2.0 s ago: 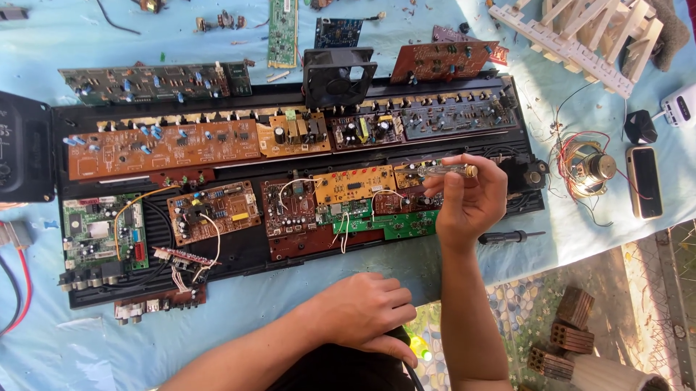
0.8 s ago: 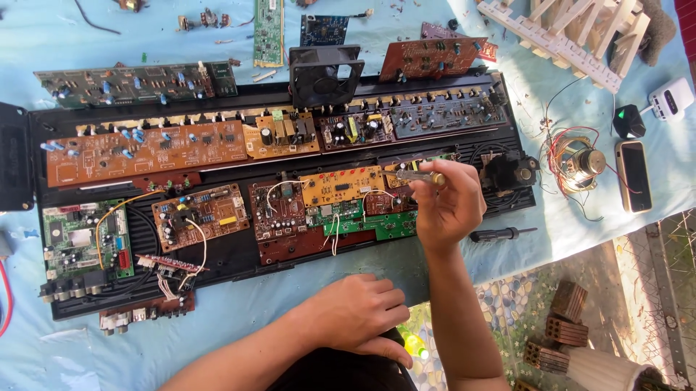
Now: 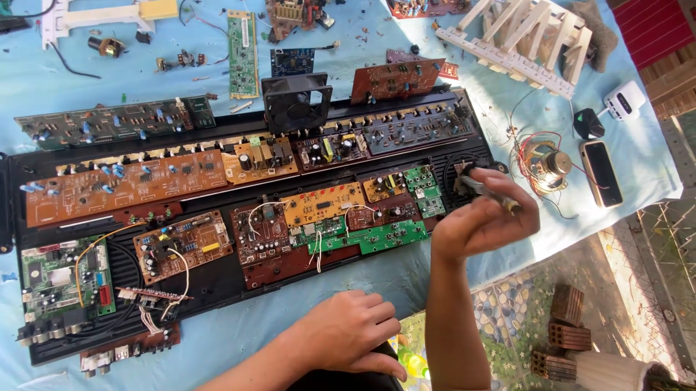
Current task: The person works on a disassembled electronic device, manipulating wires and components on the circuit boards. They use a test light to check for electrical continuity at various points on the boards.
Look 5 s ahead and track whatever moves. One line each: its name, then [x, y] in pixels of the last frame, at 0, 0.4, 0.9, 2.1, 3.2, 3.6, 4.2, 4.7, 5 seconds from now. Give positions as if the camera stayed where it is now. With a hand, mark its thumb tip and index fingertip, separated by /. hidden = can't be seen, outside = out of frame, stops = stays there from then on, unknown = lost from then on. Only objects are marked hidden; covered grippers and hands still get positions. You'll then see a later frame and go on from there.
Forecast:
clear test light screwdriver with brass cap: [487, 192] [465, 178] [462, 182] [446, 175] [414, 193] [428, 193] [411, 193] [411, 192] [418, 191]
right hand: [500, 203]/[510, 194] [465, 177]/[476, 172] [460, 182]/[473, 177] [449, 179]/[456, 165] [420, 192]/[438, 181] [441, 190]/[458, 179] [417, 190]/[432, 180] [417, 189]/[431, 179] [427, 191]/[441, 179]

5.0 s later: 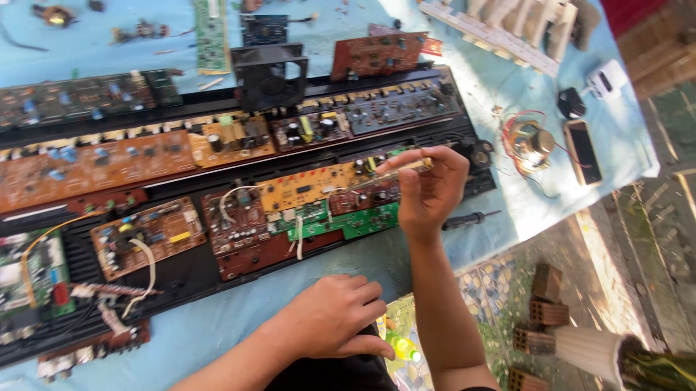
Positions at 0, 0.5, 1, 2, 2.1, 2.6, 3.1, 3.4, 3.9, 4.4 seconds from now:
clear test light screwdriver with brass cap: [400, 169] [453, 178] [612, 162] [587, 169] [588, 165] [506, 147] [588, 120] [608, 115] [477, 132] [416, 170]
short white wire piece: hidden hidden hidden hidden hidden hidden hidden [585, 74] [430, 87] [366, 127]
left hand: [397, 356]/[365, 318] [396, 355]/[370, 319] [397, 356]/[370, 321] [396, 353]/[369, 319] [396, 354]/[369, 319] [395, 354]/[370, 320] [396, 357]/[370, 321] [397, 357]/[368, 322] [387, 323]/[372, 316] [411, 344]/[397, 334]
right hand: [410, 170]/[424, 156] [485, 160]/[478, 139] [597, 139]/[596, 149] [574, 158]/[573, 156] [572, 157]/[570, 151] [494, 146]/[499, 147] [574, 108]/[568, 108] [589, 98]/[587, 103] [448, 104]/[458, 91] [396, 133]/[394, 132]

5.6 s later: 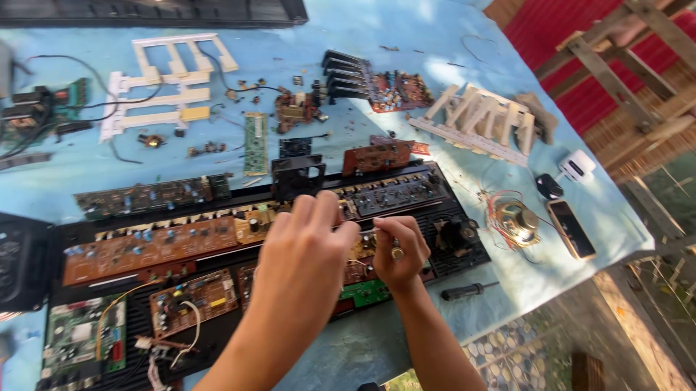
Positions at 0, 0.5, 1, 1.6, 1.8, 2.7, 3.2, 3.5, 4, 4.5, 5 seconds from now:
clear test light screwdriver with brass cap: [396, 251] [399, 246] [410, 240] [402, 242] [397, 244] [396, 251] [398, 256] [399, 254] [403, 252] stops
short white wire piece: [364, 223] [354, 221] [363, 216] [362, 213] [369, 227] [368, 228] [378, 215] stops
left hand: [336, 239]/[339, 242] [328, 222]/[309, 229] [338, 219]/[317, 228] [330, 227]/[322, 237] [334, 231]/[331, 244] [345, 231]/[341, 244] [357, 237]/[352, 241] [356, 239]/[356, 238] [352, 238]/[351, 244] [339, 244]/[353, 243] [338, 247]/[348, 250]
right hand: [382, 229]/[380, 223] [385, 223]/[382, 217] [394, 217]/[392, 214] [394, 246]/[391, 206] [379, 229]/[378, 215] [379, 228]/[378, 220] [387, 240]/[382, 221] [386, 236]/[383, 223] [387, 229]/[385, 223] stops

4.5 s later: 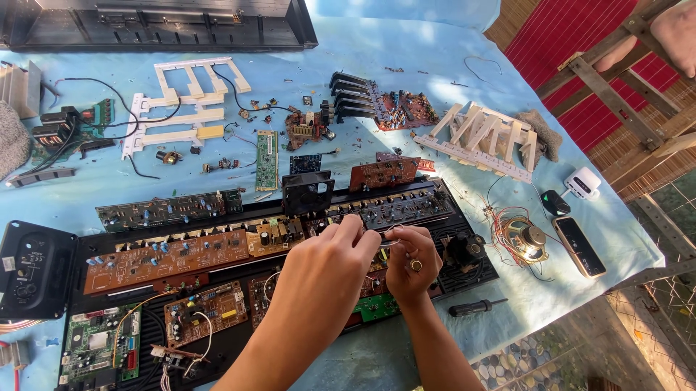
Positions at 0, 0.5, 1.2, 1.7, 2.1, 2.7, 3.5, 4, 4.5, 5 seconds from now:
clear test light screwdriver with brass cap: [413, 263] [412, 262] [412, 261] [412, 260] [414, 259] [410, 258] [399, 257] [413, 253] [441, 255] [404, 264]
short white wire piece: [385, 234] [385, 231] [386, 239] [384, 243] [378, 238] [372, 232] [363, 233] [370, 230] [376, 223] [380, 233]
left hand: [349, 254]/[362, 253] [348, 257]/[358, 260] [349, 256]/[357, 261] [339, 257]/[354, 261] [337, 246]/[345, 253] [332, 239]/[338, 247] [342, 234]/[336, 242] [350, 234]/[340, 237] [348, 234]/[347, 233] [363, 239]/[361, 244]
right hand: [399, 245]/[396, 233] [399, 242]/[395, 232] [399, 237]/[394, 230] [399, 236]/[396, 229] [399, 234]/[396, 231] [392, 233]/[389, 227] [381, 235]/[379, 227] [394, 229]/[390, 225] [435, 236]/[423, 221] [387, 239]/[385, 233]

